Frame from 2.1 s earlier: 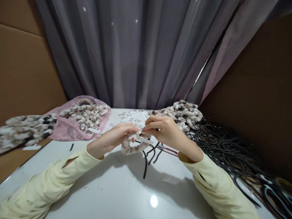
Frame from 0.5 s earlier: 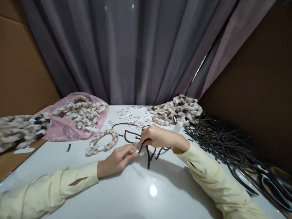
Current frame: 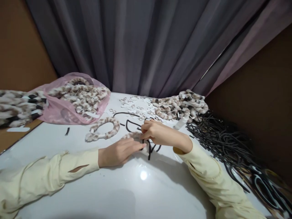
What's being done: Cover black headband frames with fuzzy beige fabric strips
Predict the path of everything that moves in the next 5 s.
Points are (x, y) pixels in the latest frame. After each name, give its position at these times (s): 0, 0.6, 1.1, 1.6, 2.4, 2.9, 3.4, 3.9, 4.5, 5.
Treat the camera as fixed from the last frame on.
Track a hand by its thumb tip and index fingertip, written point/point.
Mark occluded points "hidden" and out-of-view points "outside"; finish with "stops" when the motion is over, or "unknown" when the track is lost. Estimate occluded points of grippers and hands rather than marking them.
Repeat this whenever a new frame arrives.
fuzzy beige spotted headband loop with black cord: (137, 141) (125, 140) (127, 141) (130, 149) (129, 152) (130, 152) (129, 152) (134, 156) (136, 158) (127, 150)
left hand: (134, 152)/(145, 150) (132, 126)/(131, 127) (133, 125)/(133, 129) (135, 136)/(136, 136) (135, 130)/(135, 137) (136, 132)/(132, 136) (136, 134)/(131, 135) (134, 145)/(133, 149) (134, 152)/(141, 150) (132, 131)/(130, 132)
right hand: (149, 135)/(146, 144) (138, 131)/(133, 133) (136, 126)/(130, 120) (137, 124)/(137, 131) (137, 134)/(138, 134) (136, 133)/(137, 133) (136, 132)/(137, 133) (144, 137)/(141, 139) (142, 136)/(138, 141) (138, 128)/(137, 132)

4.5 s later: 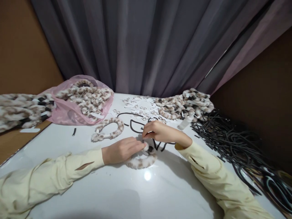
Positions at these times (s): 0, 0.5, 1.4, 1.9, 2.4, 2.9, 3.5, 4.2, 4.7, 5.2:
fuzzy beige spotted headband loop with black cord: (141, 158) (132, 149) (129, 145) (136, 130) (141, 143) (144, 149) (141, 136) (140, 139) (139, 141) (130, 146)
left hand: (138, 152)/(146, 150) (136, 131)/(134, 132) (132, 130)/(130, 128) (129, 126)/(132, 125) (132, 136)/(140, 139) (131, 149)/(146, 154) (136, 130)/(136, 132) (134, 130)/(136, 133) (136, 133)/(134, 136) (136, 121)/(132, 125)
right hand: (146, 136)/(142, 141) (142, 128)/(141, 132) (135, 133)/(134, 136) (139, 135)/(136, 136) (148, 135)/(147, 142) (140, 139)/(139, 135) (141, 135)/(141, 132) (139, 133)/(139, 138) (140, 136)/(137, 139) (144, 133)/(137, 134)

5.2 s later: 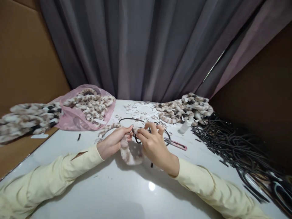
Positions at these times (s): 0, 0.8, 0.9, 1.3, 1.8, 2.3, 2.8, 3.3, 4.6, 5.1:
fuzzy beige spotted headband loop with black cord: (131, 150) (139, 136) (139, 137) (140, 141) (148, 166) (145, 154) (140, 131) (142, 130) (148, 132) (148, 140)
left hand: (136, 125)/(132, 130) (132, 135)/(135, 140) (133, 136)/(136, 141) (133, 141)/(139, 142) (139, 164)/(150, 166) (140, 146)/(145, 149) (144, 111)/(140, 117) (145, 112)/(143, 117) (150, 119)/(150, 123) (152, 124)/(151, 129)
right hand: (144, 137)/(138, 138) (143, 146)/(145, 152) (149, 149)/(146, 153) (148, 150)/(146, 154) (156, 147)/(149, 161) (143, 141)/(141, 141) (146, 126)/(140, 124) (142, 124)/(142, 127) (151, 128)/(150, 126) (151, 131)/(151, 131)

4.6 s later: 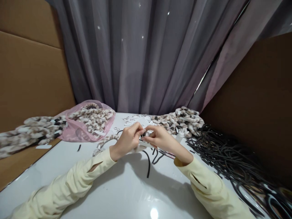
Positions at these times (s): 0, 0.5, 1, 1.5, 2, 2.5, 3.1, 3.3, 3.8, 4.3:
fuzzy beige spotted headband loop with black cord: (141, 142) (140, 148) (138, 154) (135, 161) (137, 161) (135, 164) (137, 160) stops
left hand: (142, 130)/(142, 134) (144, 134)/(143, 139) (134, 147)/(135, 151) (135, 174)/(138, 176) (136, 174)/(132, 183) (135, 181)/(132, 188) (133, 163)/(134, 169) (133, 154)/(132, 158) (133, 162)/(136, 166) (134, 166)/(138, 166)
right hand: (143, 138)/(142, 137) (142, 140)/(143, 141) (142, 147)/(141, 144) (139, 174)/(137, 169) (141, 172)/(138, 177) (139, 180)/(137, 177) (142, 165)/(137, 163) (141, 166)/(141, 166) (144, 163)/(141, 158) (141, 170)/(139, 169)

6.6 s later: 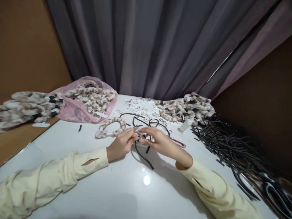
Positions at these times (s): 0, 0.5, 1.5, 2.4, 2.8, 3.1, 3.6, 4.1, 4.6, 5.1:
fuzzy beige spotted headband loop with black cord: (138, 134) (138, 133) (136, 133) (136, 131) (136, 131) (136, 132) (131, 143) (138, 134) (144, 140) (145, 138)
left hand: (135, 136)/(135, 141) (138, 136)/(139, 137) (139, 139)/(141, 135) (140, 138)/(139, 140) (140, 141)/(137, 142) (140, 142)/(139, 144) (145, 133)/(140, 138) (143, 127)/(134, 131) (142, 138)/(142, 139) (139, 145)/(148, 147)
right hand: (141, 140)/(138, 134) (141, 139)/(139, 138) (142, 139)/(140, 134) (143, 138)/(143, 142) (144, 143)/(146, 142) (146, 140)/(146, 143) (148, 138)/(145, 140) (145, 139)/(147, 145) (149, 132)/(149, 137) (144, 137)/(145, 137)

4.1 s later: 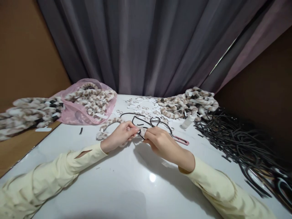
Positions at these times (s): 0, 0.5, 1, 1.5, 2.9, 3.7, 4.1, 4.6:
fuzzy beige spotted headband loop with black cord: (138, 134) (144, 139) (144, 137) (143, 136) (142, 137) (135, 148) (141, 136) (141, 142)
left hand: (142, 127)/(134, 131) (142, 137)/(142, 139) (139, 145)/(148, 147) (140, 156)/(146, 160) (142, 138)/(136, 141) (141, 127)/(133, 135) (138, 144)/(137, 153) (137, 146)/(142, 151)
right hand: (145, 138)/(147, 145) (148, 131)/(149, 136) (144, 136)/(145, 136) (148, 153)/(147, 156) (151, 136)/(147, 142) (148, 143)/(148, 149) (152, 145)/(146, 138) (149, 146)/(142, 140)

